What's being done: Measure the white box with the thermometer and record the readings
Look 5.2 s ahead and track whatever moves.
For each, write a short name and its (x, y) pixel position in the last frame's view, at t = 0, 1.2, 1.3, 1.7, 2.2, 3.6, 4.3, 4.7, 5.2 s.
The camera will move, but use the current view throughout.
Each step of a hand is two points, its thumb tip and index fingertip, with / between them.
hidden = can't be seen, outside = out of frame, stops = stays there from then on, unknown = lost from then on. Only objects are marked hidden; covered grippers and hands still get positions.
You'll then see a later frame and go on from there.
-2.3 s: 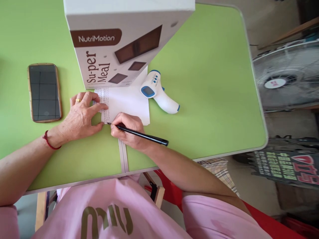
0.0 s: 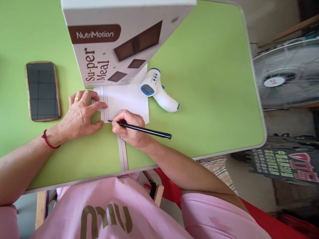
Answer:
white Super Meal box: (119, 39) (119, 39) (119, 39) (104, 55) (98, 60) (96, 63) (96, 62) (97, 60) outside
white and blue infrared thermometer: (159, 92) (159, 92) (159, 92) (159, 92) (153, 95) (125, 123) (124, 123) (145, 104) (162, 82)
black pen: (141, 129) (116, 150) stops
white paper notepad: (121, 100) (121, 100) (121, 100) (120, 114) (128, 116) stops
left hand: (100, 120)/(105, 108) (88, 96)/(67, 68) (89, 97)/(66, 66) (95, 102)/(69, 61) (92, 95)/(75, 70) (89, 94)/(81, 83) (93, 96)/(81, 87) (94, 92)/(84, 80) (69, 65)/(33, 35)
right hand: (112, 122)/(116, 126) (107, 126)/(108, 102) (107, 128)/(107, 104) (110, 139)/(109, 118) (148, 104)/(151, 97) (115, 136)/(111, 131) (112, 137)/(112, 130) (130, 121)/(134, 109) (149, 89)/(156, 76)

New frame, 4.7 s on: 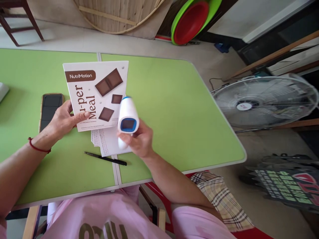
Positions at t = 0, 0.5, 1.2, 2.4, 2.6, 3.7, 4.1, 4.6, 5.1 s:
white Super Meal box: (96, 94) (65, 56) hidden (89, 66) stops
white and blue infrared thermometer: (127, 122) (145, 108) (148, 111) stops
black pen: (106, 158) (106, 158) (104, 142) (146, 119) (122, 114) (119, 121) stops
white paper notepad: (113, 134) (113, 134) (113, 134) (114, 148) (112, 142) stops
left hand: (93, 114)/(87, 106) (79, 98)/(59, 82) unknown
right hand: (118, 134)/(123, 126) (137, 113)/(142, 104) (110, 147)/(103, 143) (117, 116)/(121, 117) (105, 117)/(107, 116) (104, 119)/(106, 123) stops

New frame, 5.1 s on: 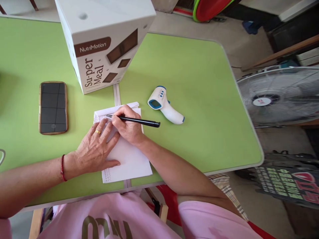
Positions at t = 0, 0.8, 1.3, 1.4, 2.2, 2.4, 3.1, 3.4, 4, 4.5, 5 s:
black pen: (133, 120) (133, 120) (133, 120) (133, 120) (134, 120) (135, 119) (138, 118) (137, 119) (137, 119) (137, 119) (145, 128)
left hand: (117, 161)/(117, 131) (117, 161)/(117, 131) (117, 161)/(118, 131) (117, 161)/(118, 131) (117, 160)/(117, 131) (117, 161)/(117, 131) (117, 161)/(116, 133) (117, 161)/(117, 132) (117, 161)/(116, 132) (117, 161)/(117, 132) (112, 131)/(105, 118)
right hand: (113, 116)/(117, 121) (114, 115)/(117, 121) (114, 116)/(117, 121) (114, 116)/(117, 121) (114, 115)/(118, 121) (116, 115)/(119, 121) (117, 114)/(121, 119) (117, 114)/(120, 119) (117, 114)/(120, 120) (117, 114)/(120, 119) (131, 112)/(122, 109)

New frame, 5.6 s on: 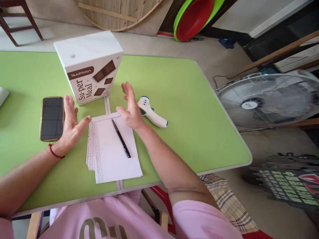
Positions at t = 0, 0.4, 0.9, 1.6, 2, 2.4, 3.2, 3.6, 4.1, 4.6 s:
white Super Meal box: (90, 68) (90, 68) (98, 89) (98, 91) (98, 90) (99, 91) (100, 90) (100, 90) (95, 86) (98, 86)
white and blue infrared thermometer: (151, 114) (151, 114) (151, 114) (149, 111) (143, 109) (110, 132) (108, 133) (109, 132) (123, 122) (141, 106)
left hand: (90, 121)/(67, 95) (91, 123)/(68, 94) (89, 119)/(86, 105) (91, 118)/(81, 96) (89, 118)/(81, 97) (89, 119)/(82, 97) (89, 119)/(85, 98) (90, 119)/(83, 98) (89, 116)/(72, 91) unknown
right hand: (119, 109)/(124, 82) (111, 110)/(119, 83) (122, 106)/(117, 107) (147, 120)/(149, 111) (128, 123)/(129, 116) (99, 138)/(103, 135) (96, 139)/(100, 138) (98, 139)/(101, 136) (111, 133)/(113, 128) (138, 115)/(142, 110)

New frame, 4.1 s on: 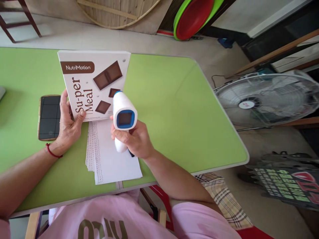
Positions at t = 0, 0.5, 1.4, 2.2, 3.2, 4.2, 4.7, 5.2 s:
white Super Meal box: (94, 84) (97, 83) (102, 82) stops
white and blue infrared thermometer: (123, 120) (141, 104) (142, 111) stops
black pen: (131, 153) (131, 153) (120, 132) (122, 129) (120, 130) (121, 130) (121, 130) (124, 129)
right hand: (111, 132)/(112, 127) (137, 114)/(141, 109) (120, 128)/(111, 122) (104, 125)/(108, 128) (103, 125)/(107, 128) (104, 124)/(108, 128) (105, 124)/(109, 128) (107, 123)/(111, 128)

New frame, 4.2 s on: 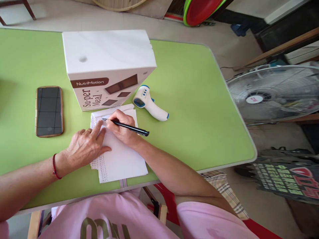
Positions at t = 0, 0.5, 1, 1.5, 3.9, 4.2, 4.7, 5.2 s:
white Super Meal box: (107, 70) (107, 70) (107, 70) (107, 70) (113, 60) (101, 71) stops
white and blue infrared thermometer: (150, 105) (150, 105) (150, 105) (150, 105) (150, 105) (150, 105) (152, 92) (116, 121)
black pen: (126, 126) (127, 126) (130, 125) (130, 125) (115, 141) stops
left hand: (107, 146)/(101, 130) (107, 146)/(101, 131) (107, 146)/(101, 130) (107, 146)/(101, 131) (95, 122)/(78, 89) (90, 114)/(83, 90) (87, 112)/(83, 87) (86, 111)/(82, 87)
right hand: (107, 120)/(111, 124) (108, 120)/(113, 124) (110, 118)/(114, 123) (110, 119)/(115, 123) (122, 116)/(125, 92) (125, 111)/(127, 88) (148, 102)/(151, 96) (103, 131)/(110, 139)

